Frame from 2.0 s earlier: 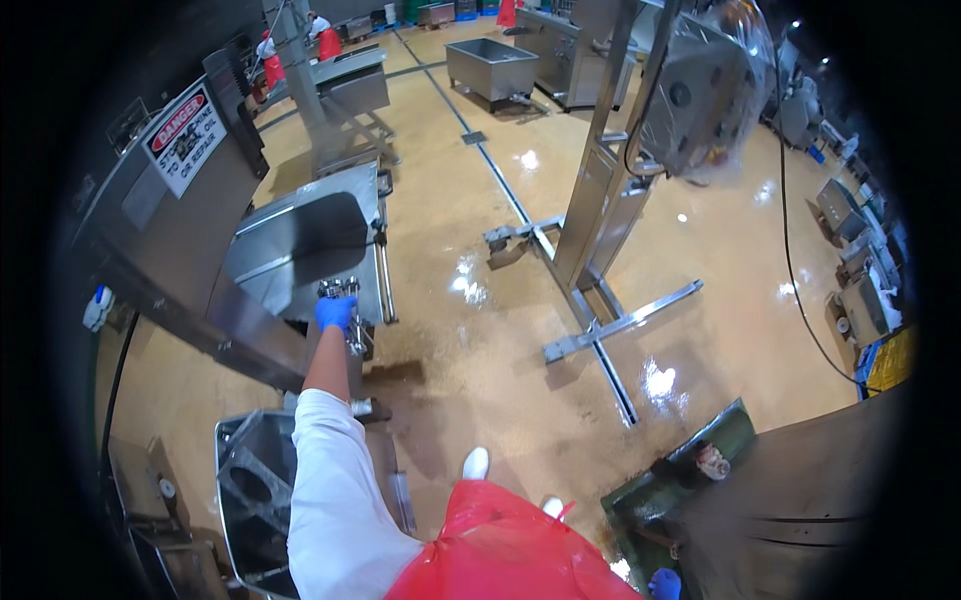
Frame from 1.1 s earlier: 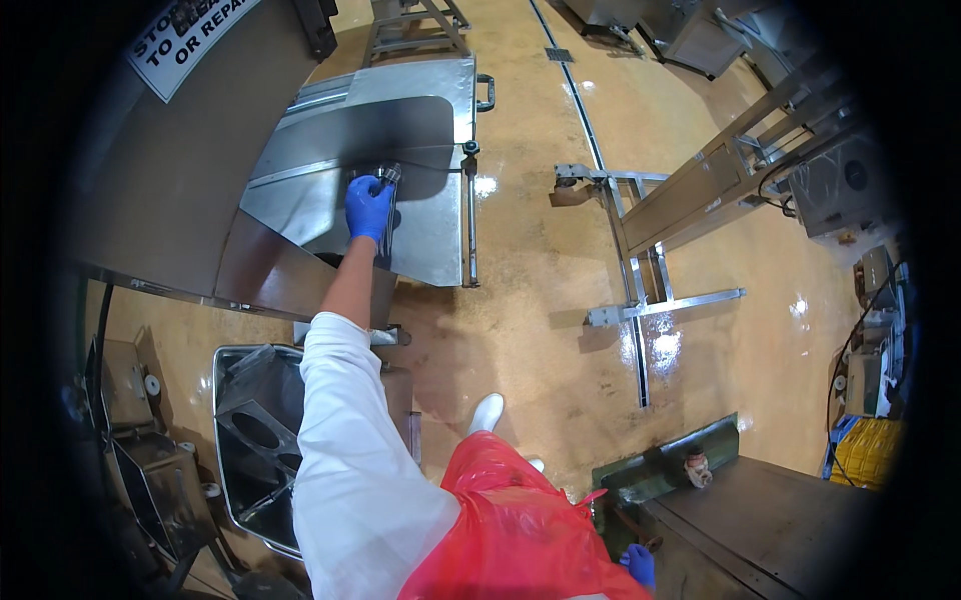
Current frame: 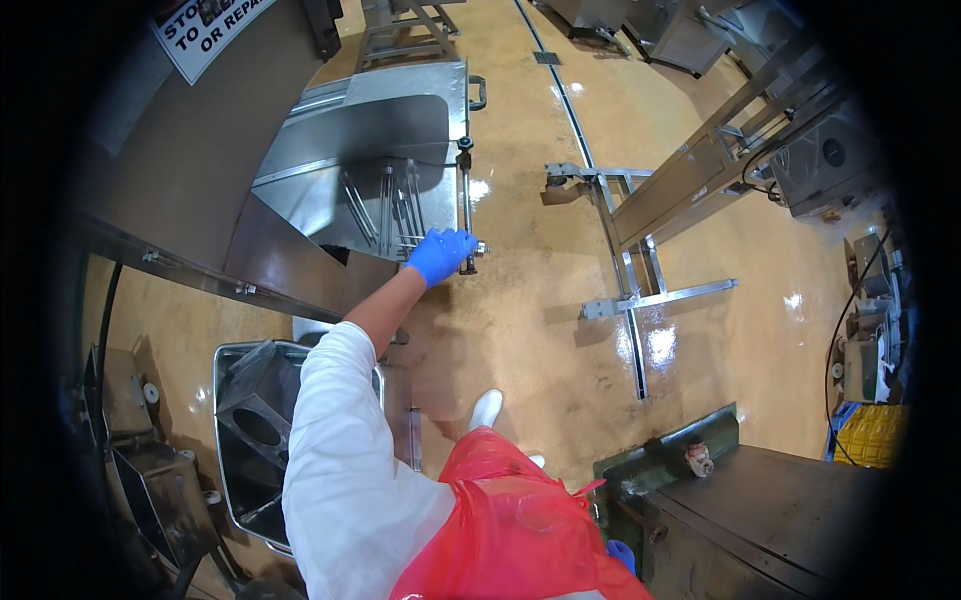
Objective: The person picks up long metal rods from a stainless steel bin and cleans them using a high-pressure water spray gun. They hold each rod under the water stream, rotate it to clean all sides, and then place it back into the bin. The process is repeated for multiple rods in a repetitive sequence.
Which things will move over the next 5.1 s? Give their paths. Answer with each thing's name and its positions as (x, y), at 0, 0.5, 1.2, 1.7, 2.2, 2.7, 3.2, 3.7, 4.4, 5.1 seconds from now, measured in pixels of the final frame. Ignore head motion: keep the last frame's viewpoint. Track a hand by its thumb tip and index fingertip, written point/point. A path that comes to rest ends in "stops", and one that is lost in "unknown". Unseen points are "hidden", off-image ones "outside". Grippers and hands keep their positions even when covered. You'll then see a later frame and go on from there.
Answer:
multi-pronged metal rod nozzle: (459, 247) (473, 285) (576, 431) outside outside outside outside outside outside outside
left hand: (458, 254)/(465, 248) (472, 289)/(482, 286) (573, 434)/(580, 429) outside outside outside outside outside outside outside
right hand: (608, 544)/(605, 544) (619, 531)/(615, 531) outside outside outside outside outside outside outside outside

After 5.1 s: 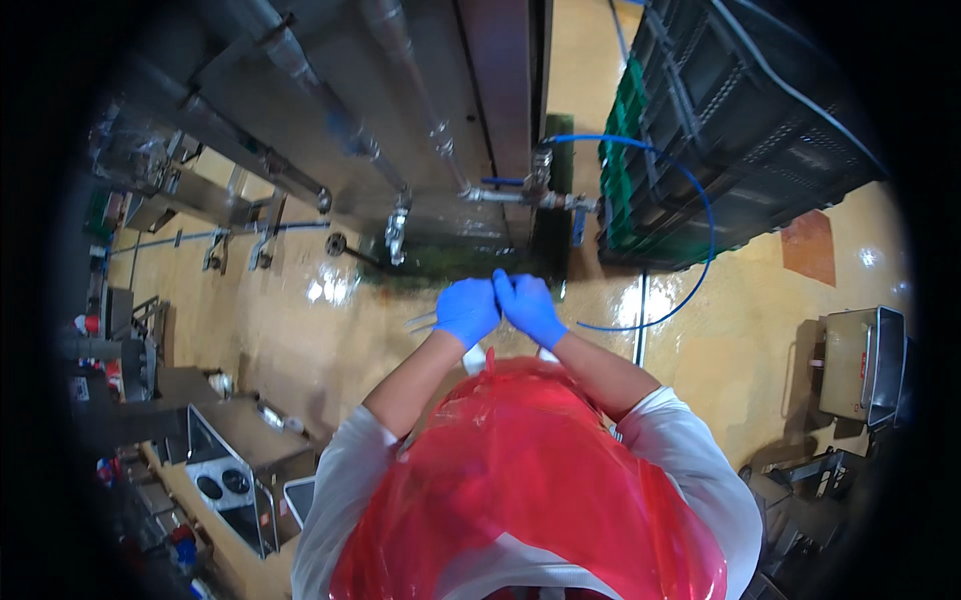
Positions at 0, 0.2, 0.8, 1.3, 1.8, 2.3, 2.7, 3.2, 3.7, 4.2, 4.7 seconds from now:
multi-pronged metal rod nozzle: (463, 313) (461, 310) (458, 298) (454, 287) hidden hidden hidden (458, 331) (416, 279) (412, 286) (407, 295)
left hand: (493, 300)/(486, 301) (502, 297)/(499, 296) (491, 282)/(487, 274) (486, 285)/(490, 282) (493, 272)/(487, 268) (494, 264)/(490, 257) (490, 277)/(493, 272) (492, 336)/(495, 332) (469, 265)/(458, 263) (484, 264)/(481, 262) (447, 287)/(441, 283)
right hand: (495, 277)/(503, 296) (487, 280)/(501, 289) (483, 250)/(493, 266) (471, 257)/(487, 264) (474, 244)/(491, 261) (474, 241)/(494, 248) (460, 253)/(486, 262) (471, 302)/(495, 290) (466, 230)/(470, 268) (463, 233)/(475, 250) (453, 276)/(461, 277)

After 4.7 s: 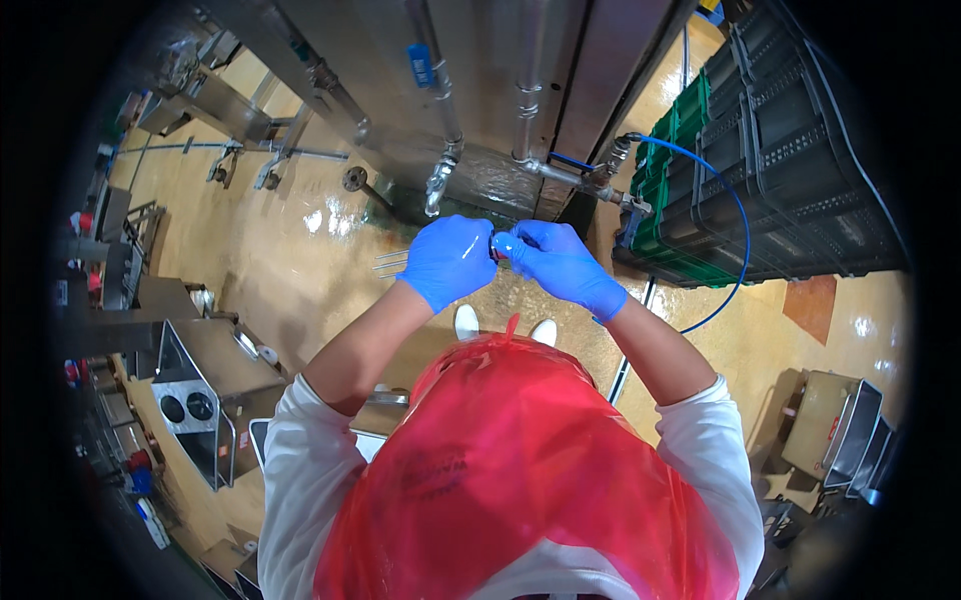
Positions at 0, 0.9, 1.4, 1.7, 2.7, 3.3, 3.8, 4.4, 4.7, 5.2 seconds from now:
multi-pronged metal rod nozzle: (443, 255) (393, 271) (401, 265) (400, 258) (460, 243) (441, 246) (451, 247) (439, 248) (463, 245) (465, 229)
left hand: (487, 256)/(479, 251) (428, 270)/(424, 266) (433, 266)/(432, 261) (435, 263)/(429, 259) (438, 193)/(445, 178) (438, 229)/(440, 226) (449, 219)/(457, 220) (441, 225)/(445, 221) (475, 223)/(477, 220) (459, 178)/(445, 187)
right hand: (502, 248)/(507, 250) (432, 267)/(435, 252) (445, 270)/(442, 245) (442, 255)/(441, 244) (462, 230)/(449, 226) (452, 227)/(449, 220) (459, 226)/(454, 218) (450, 226)/(446, 221) (474, 236)/(470, 221) (450, 237)/(447, 217)

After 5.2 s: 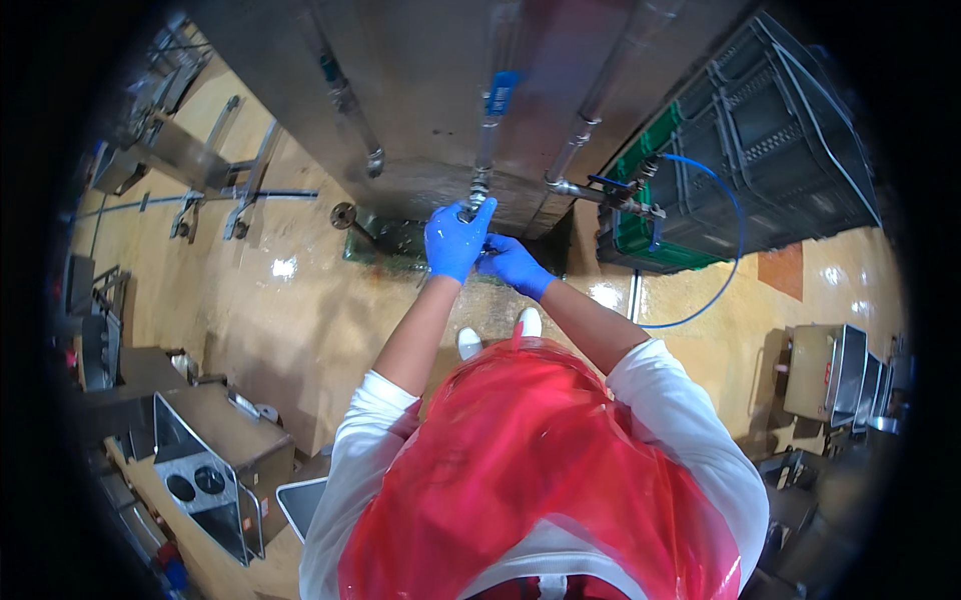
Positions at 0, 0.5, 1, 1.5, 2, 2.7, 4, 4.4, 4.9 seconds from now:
multi-pronged metal rod nozzle: (486, 255) (566, 286) (573, 295) (570, 275) (585, 209) (589, 200) (573, 271) (551, 295) (538, 309)
thin blue hose: (742, 237) (742, 237) (742, 237) (721, 233) (753, 234) (725, 228) stops
left hand: (485, 205)/(466, 216) (480, 218)/(470, 200) (576, 253)/(581, 239) (575, 231)/(567, 215) (586, 205)/(587, 179) (597, 200)/(589, 178) (585, 234)/(575, 216) (534, 257)/(539, 250) (540, 267)/(539, 268)
right hand: (474, 265)/(466, 245) (558, 282)/(549, 274) (582, 261)/(585, 250) (639, 337)/(627, 325) (647, 329)/(644, 322) (633, 327)/(631, 322) (645, 329)/(644, 326) (640, 314)/(640, 313) (599, 308)/(598, 307)

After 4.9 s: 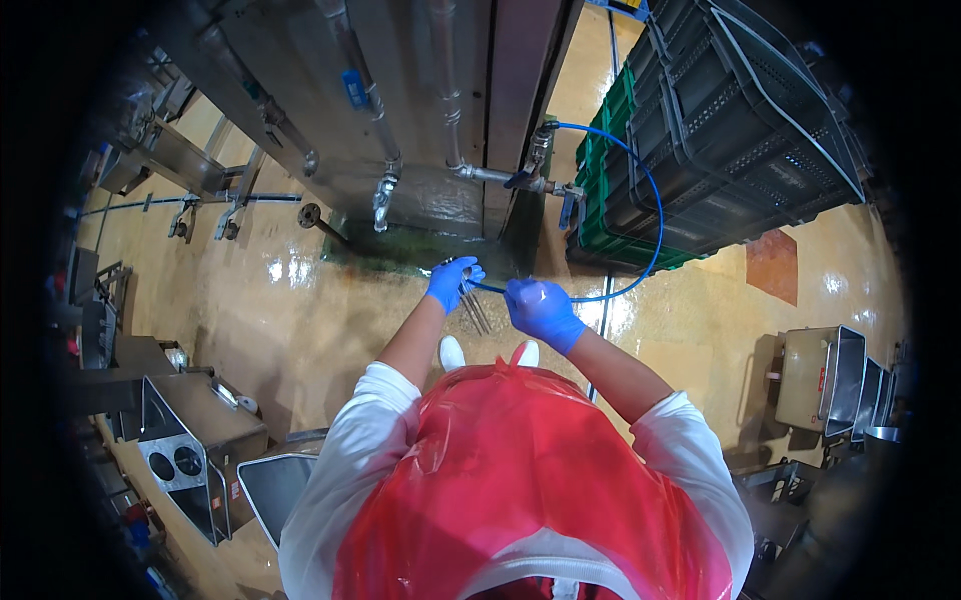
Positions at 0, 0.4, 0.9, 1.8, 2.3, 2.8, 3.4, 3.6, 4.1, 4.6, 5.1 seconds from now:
multi-pronged metal rod nozzle: (471, 300) (473, 301) (457, 272) (392, 302) (382, 302) (399, 307) (404, 299) (390, 298) (383, 297) (366, 306) (366, 302)
thin blue hose: (659, 207) (660, 208) (666, 203) (616, 224) (604, 222) (611, 229) (601, 229) (612, 232) (616, 230) (626, 226) (602, 231)
left hand: (473, 258)/(474, 259) (480, 263)/(479, 266) (474, 276)/(464, 270) (354, 279)/(376, 282) (347, 281)/(367, 284) (372, 286)/(394, 291) (373, 276)/(396, 282) (365, 276)/(390, 282) (346, 277)/(370, 282) (329, 281)/(348, 280) (332, 279)/(351, 283)
right hand: (517, 295)/(518, 294) (514, 293)/(516, 292) (532, 272)/(536, 274) (500, 337)/(506, 339) (483, 332)/(486, 336) (459, 324)/(469, 325) (446, 316)/(454, 316) (452, 320)/(459, 319) (465, 307)/(471, 306) (509, 321)/(515, 322) (467, 332)/(474, 334)

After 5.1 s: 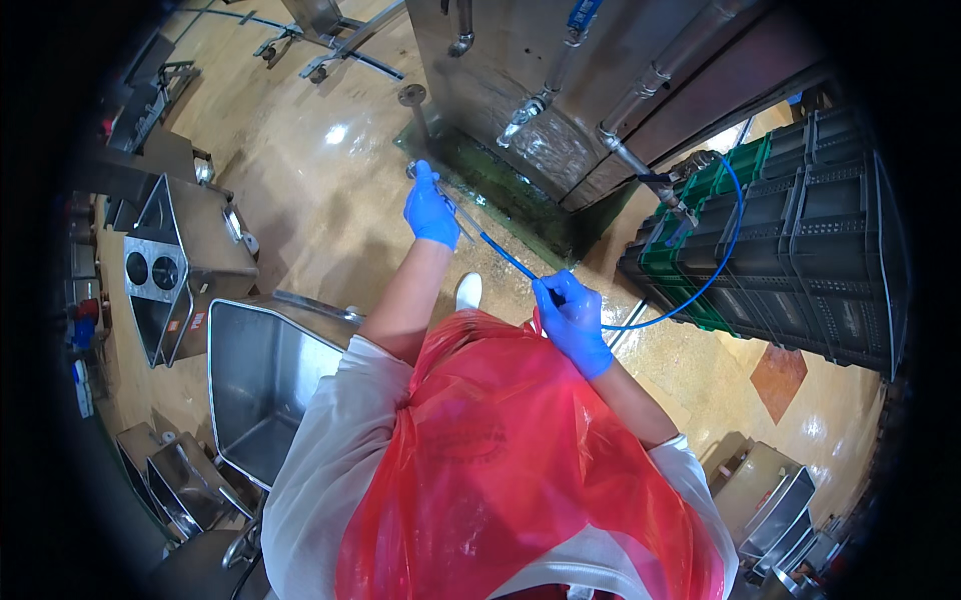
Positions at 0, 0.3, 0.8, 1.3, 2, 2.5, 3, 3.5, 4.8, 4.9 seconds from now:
multi-pronged metal rod nozzle: (443, 202) (473, 199) (458, 195) (463, 193) (456, 189) (455, 186) (439, 176) (452, 174) (432, 181) (430, 184)
thin blue hose: (716, 271) (711, 266) (721, 276) (715, 270) (724, 282) (720, 273) (721, 271) (721, 272) (734, 267) (738, 267)
left hand: (421, 163)/(437, 177) (451, 167)/(465, 183) (448, 168)/(459, 183) (442, 159)/(454, 174) (423, 144)/(444, 155) (428, 144)/(443, 157) (412, 135)/(431, 147) (424, 129)/(444, 143) (407, 138)/(427, 152) (403, 139)/(422, 154)
right hand: (539, 286)/(544, 291) (513, 250)/(520, 254) (513, 262)/(521, 266) (520, 244)/(527, 249) (581, 301)/(585, 304) (547, 288)/(552, 293) (550, 287)/(555, 293) (552, 276)/(556, 280) (573, 266)/(578, 272) (594, 279)/(598, 288)

